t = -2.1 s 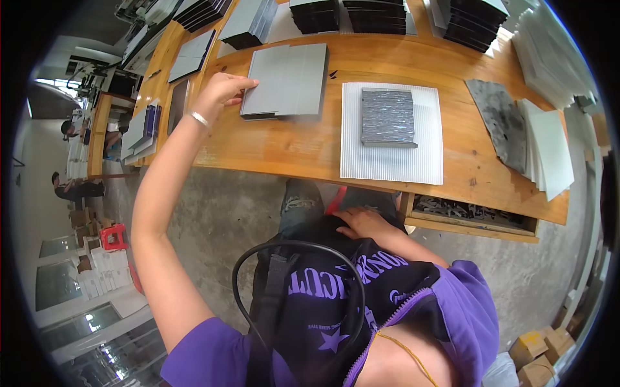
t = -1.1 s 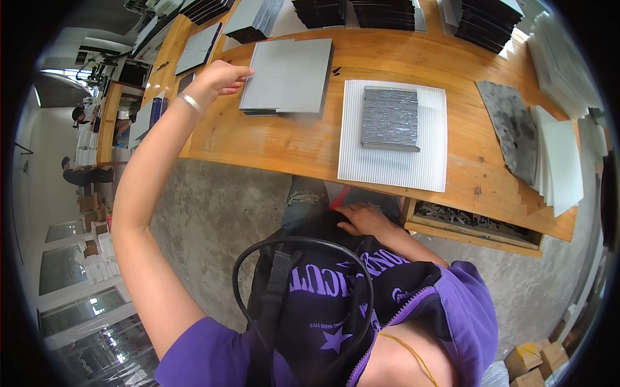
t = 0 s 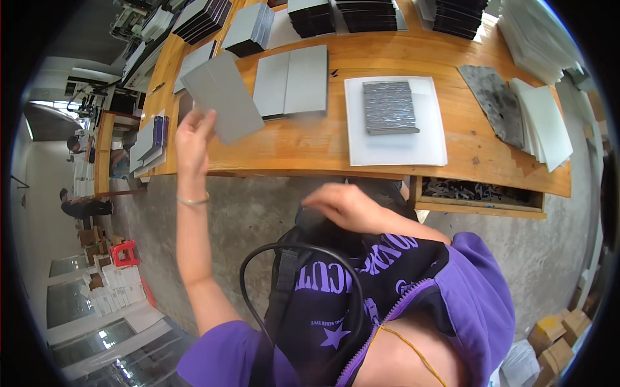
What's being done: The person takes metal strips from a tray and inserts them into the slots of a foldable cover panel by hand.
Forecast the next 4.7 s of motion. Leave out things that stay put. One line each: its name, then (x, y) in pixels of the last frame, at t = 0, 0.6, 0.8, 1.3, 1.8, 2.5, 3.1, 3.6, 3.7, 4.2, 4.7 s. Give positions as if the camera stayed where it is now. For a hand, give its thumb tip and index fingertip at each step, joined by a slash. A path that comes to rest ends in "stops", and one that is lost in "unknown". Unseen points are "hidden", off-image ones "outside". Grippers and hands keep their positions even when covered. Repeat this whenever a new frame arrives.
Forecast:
gray scored panel bundle: (223, 97) (256, 123) (252, 128) (243, 132) (241, 136) (237, 137) (200, 127) stops
left hand: (212, 114)/(213, 107) (253, 143)/(246, 139) (254, 145)/(248, 135) (263, 147)/(254, 132) (261, 148)/(252, 137) (255, 151)/(251, 139) (230, 154)/(221, 150) (225, 159)/(228, 122) (223, 157)/(229, 119) (224, 161)/(224, 137) (234, 162)/(230, 143)
right hand: (321, 210)/(309, 202) (252, 142)/(274, 91) (254, 144)/(260, 97) (233, 150)/(222, 108) (236, 149)/(228, 107) (225, 145)/(213, 110) (197, 148)/(173, 117) (200, 152)/(178, 118) (201, 151)/(179, 118) (200, 154)/(177, 123) (196, 156)/(181, 128)

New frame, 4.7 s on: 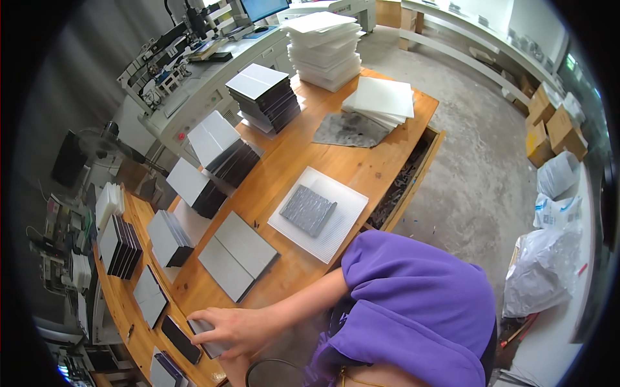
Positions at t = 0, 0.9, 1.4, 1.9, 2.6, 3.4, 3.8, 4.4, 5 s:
gray scored panel bundle: (208, 337) (216, 351) (263, 309) (280, 314) (257, 263) (261, 273) (263, 287) (267, 276) (264, 278)
left hand: (250, 343)/(232, 334) (240, 335)/(228, 334) (290, 295)/(284, 289) (302, 299)/(296, 291) (295, 256)/(279, 244) (299, 256)/(287, 250) (301, 265)/(291, 259) (301, 261)/(288, 255) (295, 268)/(284, 262)
right hand: (226, 355)/(197, 342) (290, 329)/(262, 316) (369, 195)/(367, 175) (366, 205)/(362, 177) (359, 207)/(349, 190) (309, 251)/(302, 246) (312, 259)/(305, 252) (313, 253)/(306, 250) (342, 212)/(336, 209)

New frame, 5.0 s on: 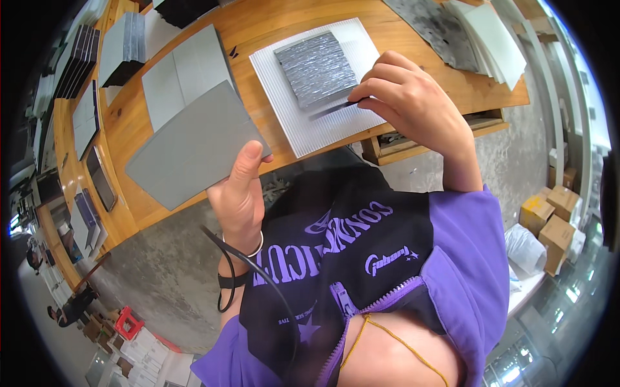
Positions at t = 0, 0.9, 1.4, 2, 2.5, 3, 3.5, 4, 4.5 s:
gray scored panel bundle: (197, 145) (108, 159) (85, 175) (75, 229) (112, 180) (182, 142) (198, 171) (224, 147) (219, 131)
left hand: (249, 148)/(239, 130) (159, 118)/(146, 113) (120, 142)/(116, 142) (114, 205)/(109, 198) (195, 189)/(176, 161) (240, 144)/(232, 122) (258, 168)/(241, 149) (289, 155)/(276, 134) (290, 140)/(277, 119)
right hand: (367, 104)/(363, 96) (222, 277)/(202, 278) (217, 320)/(209, 299) outside outside (317, 260)/(307, 255) (303, 165)/(289, 141) (309, 151)/(301, 134) (313, 131)/(303, 119)

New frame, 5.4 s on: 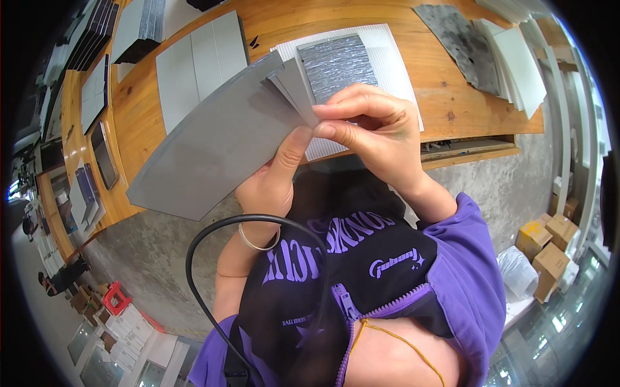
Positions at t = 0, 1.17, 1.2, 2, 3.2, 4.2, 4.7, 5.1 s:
gray scored panel bundle: (221, 140) (204, 132) (206, 131) (234, 127) (259, 124) (234, 112) (264, 112) (257, 102)
bunch of thin gray strips: (295, 92) (351, 121) (351, 120) (353, 109) stops
left hand: (303, 134)/(294, 109) (258, 129)/(245, 110) (255, 128)/(242, 111) (300, 130)/(277, 99) (327, 141)/(315, 121) (285, 122)/(276, 106) (331, 115)/(291, 70) (327, 106)/(286, 59)
right hand: (321, 131)/(316, 110) (386, 121)/(381, 105) (386, 121)/(381, 108) (368, 116)/(373, 89) (345, 147)/(340, 127) (367, 129)/(350, 110) (420, 100)/(395, 48) (428, 93)/(400, 42)

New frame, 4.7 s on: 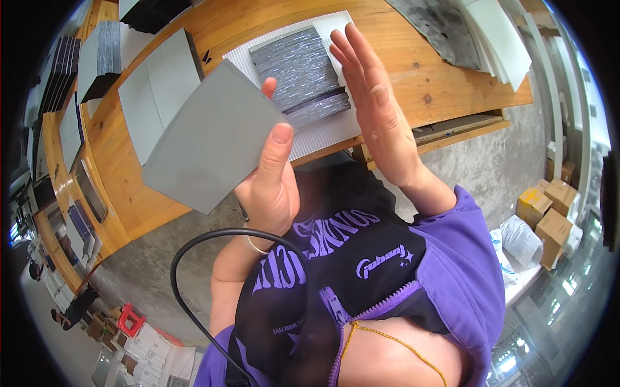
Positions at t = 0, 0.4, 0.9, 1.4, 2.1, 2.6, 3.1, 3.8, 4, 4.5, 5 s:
gray scored panel bundle: (215, 136) (207, 128) (191, 85) (165, 137) (158, 166) (167, 153) (173, 142) (169, 142) (176, 132) (182, 119) (181, 114)
white ribbed foam sheet: (502, 41) (502, 41) (502, 41) (499, 33) (305, 84) (305, 83) (301, 82) (293, 71) stops
left hand: (285, 125)/(236, 84) (279, 116)/(230, 74) (257, 67)/(225, 37) (215, 118)/(191, 85) (206, 147)/(178, 119) (220, 139)/(196, 110) (234, 126)/(211, 96) (244, 134)/(239, 107) (246, 128)/(241, 101) (246, 124)/(234, 101) (246, 122)/(237, 97)
right hand: (380, 92)/(351, 35) (389, 83)/(354, 27) (364, 25)/outside (479, 46)/(493, 35) (321, 148)/(297, 130) (314, 159)/(299, 130) (356, 106)/(365, 69) (263, 139)/(250, 102) (269, 129)/(259, 93) (268, 117)/(259, 95) (275, 112)/(268, 95)

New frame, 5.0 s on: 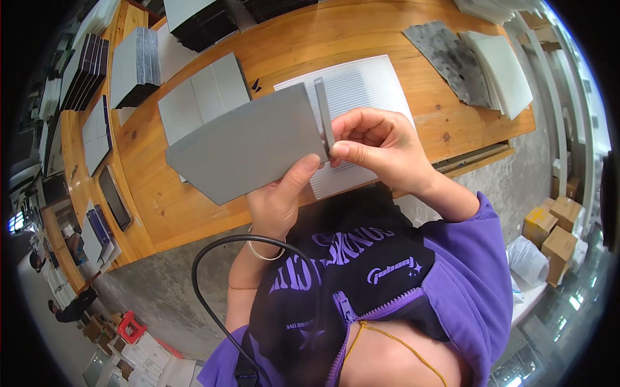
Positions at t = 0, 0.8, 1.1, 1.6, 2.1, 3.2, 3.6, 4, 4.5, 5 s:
gray scored panel bundle: (248, 143) (244, 144) (250, 138) (231, 140) (239, 137) (252, 131) (252, 131) (247, 140) (252, 137) (246, 134)
bunch of thin gray strips: (325, 114) (308, 115) (315, 114) (336, 88) (330, 86) (336, 86) stops
bunch of thin gray strips: hidden hidden hidden hidden hidden hidden (326, 105) (318, 119) (306, 107) (321, 102)
left hand: (310, 158)/(300, 135) (312, 150)/(302, 127) (312, 150)/(302, 127) (279, 148)/(264, 135) (289, 150)/(276, 132) (307, 149)/(291, 122) (300, 153)/(287, 127) (306, 144)/(284, 119) (312, 147)/(297, 121) (298, 150)/(282, 123)
right hand: (336, 152)/(327, 136) (331, 151)/(321, 122) (335, 151)/(325, 134) (373, 90)/(366, 78) (363, 83)/(355, 71) (331, 140)/(320, 128) (340, 142)/(329, 130) (333, 148)/(324, 122) (332, 145)/(319, 124) (351, 132)/(346, 110)

